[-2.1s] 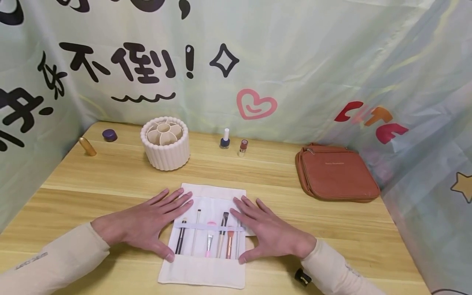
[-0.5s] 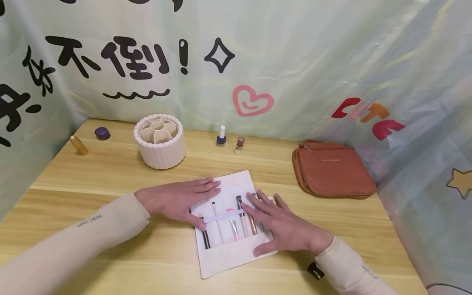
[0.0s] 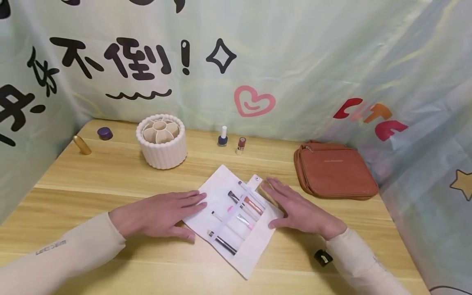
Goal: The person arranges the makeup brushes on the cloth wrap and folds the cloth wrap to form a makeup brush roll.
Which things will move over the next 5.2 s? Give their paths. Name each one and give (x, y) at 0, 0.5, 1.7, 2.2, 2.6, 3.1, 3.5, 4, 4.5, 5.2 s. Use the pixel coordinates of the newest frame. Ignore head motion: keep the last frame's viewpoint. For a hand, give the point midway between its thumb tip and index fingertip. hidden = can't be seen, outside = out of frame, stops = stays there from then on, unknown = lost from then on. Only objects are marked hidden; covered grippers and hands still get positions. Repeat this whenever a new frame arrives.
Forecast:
white cloth makeup brush wrap with brushes: (229, 218) (228, 217) (231, 211) (231, 212) (231, 212) (232, 206) (232, 202) stops
left hand: (204, 221) (203, 209) unknown
right hand: (268, 206) (269, 208) (268, 208) (266, 213) (264, 237) (265, 229) (269, 217) (268, 211) (267, 209) (269, 222)

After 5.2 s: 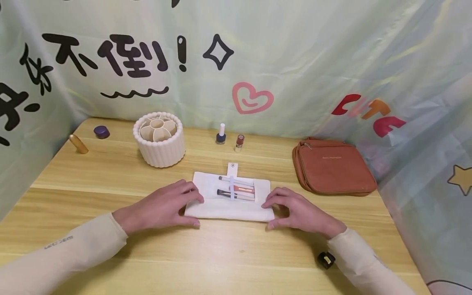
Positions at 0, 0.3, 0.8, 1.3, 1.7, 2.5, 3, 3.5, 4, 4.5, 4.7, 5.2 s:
white cloth makeup brush wrap with brushes: (231, 197) (231, 197) (232, 189) (231, 188) (231, 188) (231, 201) stops
left hand: (205, 215) (203, 210) (203, 189) (204, 182) (204, 182) (204, 197) (205, 197) (212, 194) (230, 179) (236, 183) (236, 188) (235, 197)
right hand: (268, 220) (268, 214) (270, 196) (269, 188) (269, 186) (267, 197) (268, 198) (264, 199) (259, 203) stops

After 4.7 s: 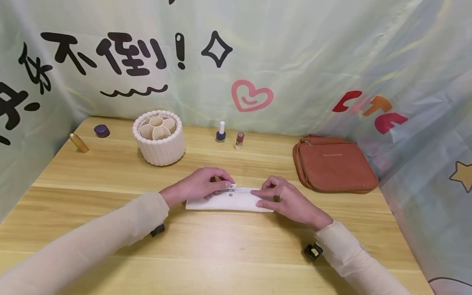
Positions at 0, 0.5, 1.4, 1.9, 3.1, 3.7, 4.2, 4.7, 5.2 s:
left hand: (236, 186) (235, 196) (234, 196) (236, 193) (231, 200) (225, 200) (226, 201) stops
right hand: (259, 200) (258, 200) (258, 200) (258, 200) (257, 202) (257, 204) (255, 203) (249, 204) (248, 205)

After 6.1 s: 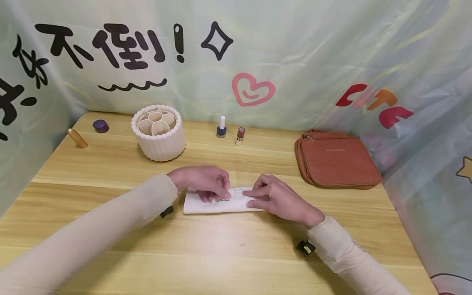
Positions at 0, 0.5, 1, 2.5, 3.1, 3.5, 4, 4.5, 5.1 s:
right hand: (249, 202) (249, 202) (249, 202) (241, 197) stops

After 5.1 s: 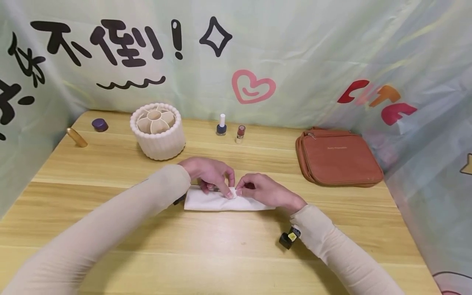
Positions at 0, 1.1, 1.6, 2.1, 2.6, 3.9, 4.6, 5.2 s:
left hand: (236, 193) (223, 198) (214, 197) (214, 193) (212, 202) (218, 206) (199, 203) (198, 198)
right hand: (242, 193) (244, 194) (249, 193) (258, 197) (253, 203) (248, 209) (262, 205) (263, 198)

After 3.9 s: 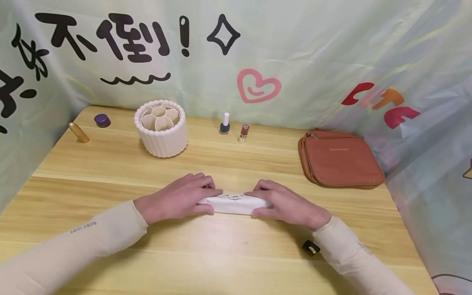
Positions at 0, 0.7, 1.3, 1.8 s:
left hand: (221, 204) (203, 201) (202, 197) (198, 199)
right hand: (251, 208) (266, 204) (266, 198) (273, 205)

